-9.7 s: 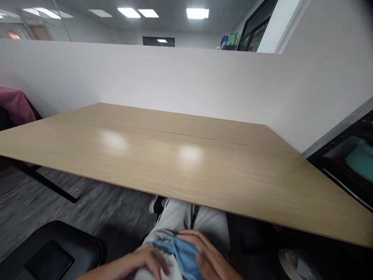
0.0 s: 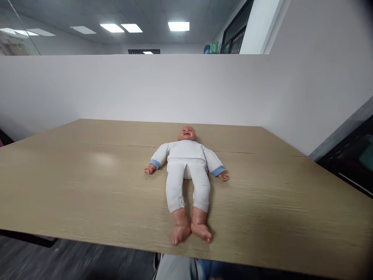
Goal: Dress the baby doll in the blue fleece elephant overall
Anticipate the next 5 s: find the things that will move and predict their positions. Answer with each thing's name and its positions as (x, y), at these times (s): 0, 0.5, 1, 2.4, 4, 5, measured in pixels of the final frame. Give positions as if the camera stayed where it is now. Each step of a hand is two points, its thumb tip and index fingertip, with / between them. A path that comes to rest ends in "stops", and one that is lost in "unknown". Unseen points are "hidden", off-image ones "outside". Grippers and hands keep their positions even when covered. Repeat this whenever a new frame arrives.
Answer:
blue fleece elephant overall: (210, 270) (221, 266) (258, 253) (192, 151) (186, 149) (196, 147)

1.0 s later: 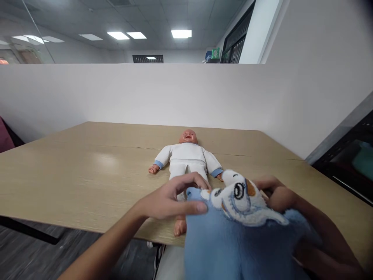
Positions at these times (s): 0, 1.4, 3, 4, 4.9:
blue fleece elephant overall: (242, 229) (192, 152) (187, 150) (196, 149) (193, 198)
left hand: (208, 214)/(206, 196) (194, 138)/(191, 134) (190, 138)/(192, 138) (179, 152)/(185, 152) (187, 190)/(186, 197)

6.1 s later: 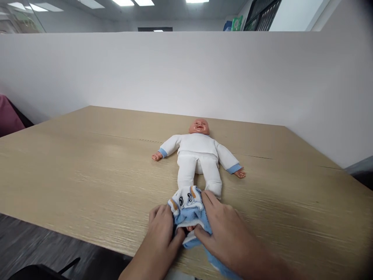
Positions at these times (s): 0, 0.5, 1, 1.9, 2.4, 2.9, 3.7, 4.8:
blue fleece elephant overall: (194, 218) (194, 209) (200, 204) (215, 211) (221, 211) (219, 205) (218, 195) (222, 227)
left hand: (180, 224)/(184, 220) (174, 207)/(173, 191) (175, 197)/(176, 178) (218, 177)/(211, 176) (227, 201)/(232, 198) (228, 189)/(236, 190) (204, 214)/(221, 208) (217, 221)/(217, 204)
right hand: (199, 221)/(195, 205) (203, 215)/(200, 208) (205, 216)/(198, 187) (238, 190)/(221, 183) (246, 207)/(225, 192) (253, 216)/(213, 194) (246, 203)/(229, 202) unknown

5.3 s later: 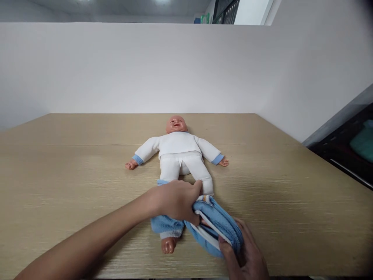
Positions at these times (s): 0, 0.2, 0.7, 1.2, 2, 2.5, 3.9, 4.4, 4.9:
baby doll in white clothes: (181, 157) (181, 157) (181, 157) (181, 157) (181, 157) (181, 157) (181, 157) (179, 136) (181, 138)
blue fleece elephant overall: (205, 222) (203, 221) (201, 219) (200, 200) (185, 184) (178, 189) (183, 179) stops
left hand: (199, 225)/(198, 199) (202, 221)/(197, 197) (201, 217)/(202, 192) (198, 204)/(200, 190) (172, 169)/(172, 166) (163, 159)/(160, 164) (161, 153)/(165, 156) (159, 157)/(162, 156) (163, 158)/(166, 157)
right hand: (223, 234)/(220, 221) (223, 229)/(212, 217) (223, 220)/(211, 202) (220, 198)/(216, 186) (206, 162)/(205, 163) (203, 170)/(202, 172) unknown

